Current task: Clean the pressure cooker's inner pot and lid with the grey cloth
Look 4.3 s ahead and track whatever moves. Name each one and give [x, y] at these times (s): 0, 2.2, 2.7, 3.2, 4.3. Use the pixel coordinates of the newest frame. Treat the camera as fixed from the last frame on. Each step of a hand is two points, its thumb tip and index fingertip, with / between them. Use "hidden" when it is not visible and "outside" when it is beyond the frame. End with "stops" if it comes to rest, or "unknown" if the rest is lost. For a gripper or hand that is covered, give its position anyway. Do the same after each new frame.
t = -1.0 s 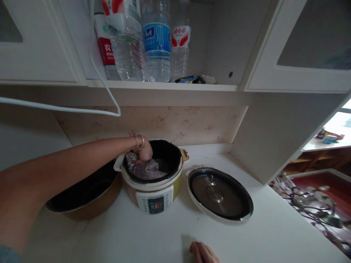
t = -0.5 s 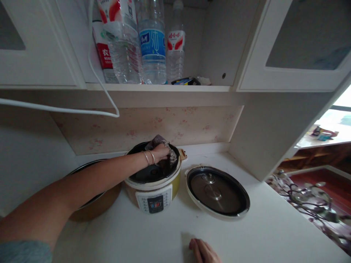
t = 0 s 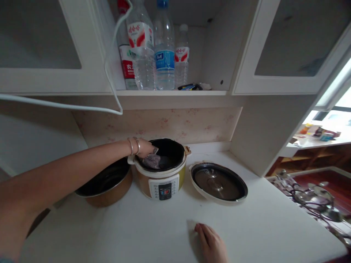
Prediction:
grey patterned cloth: [152, 160] [177, 233] stops
copper-coloured inner pot with black interior: [107, 184] [101, 181] [84, 184] [103, 141] [159, 153]
right hand: [198, 226]/[194, 232] [110, 186]/[119, 177] [100, 191]/[103, 185] [122, 152]/[125, 151] [174, 155]/[174, 157]

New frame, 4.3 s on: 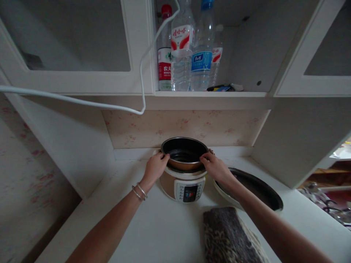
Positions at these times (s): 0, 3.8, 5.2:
white and brown pressure cooker lid: [252, 190] [184, 155] [184, 156]
left hand: [168, 154]/[168, 161] [150, 173]/[157, 154] [151, 173]/[157, 155]
right hand: [202, 157]/[200, 159] [173, 136]/[182, 134] [173, 139]/[179, 137]

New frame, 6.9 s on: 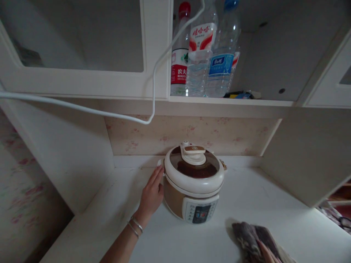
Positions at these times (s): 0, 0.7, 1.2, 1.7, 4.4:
grey patterned cloth: [232, 212] [217, 157] [195, 147] [201, 152] hidden

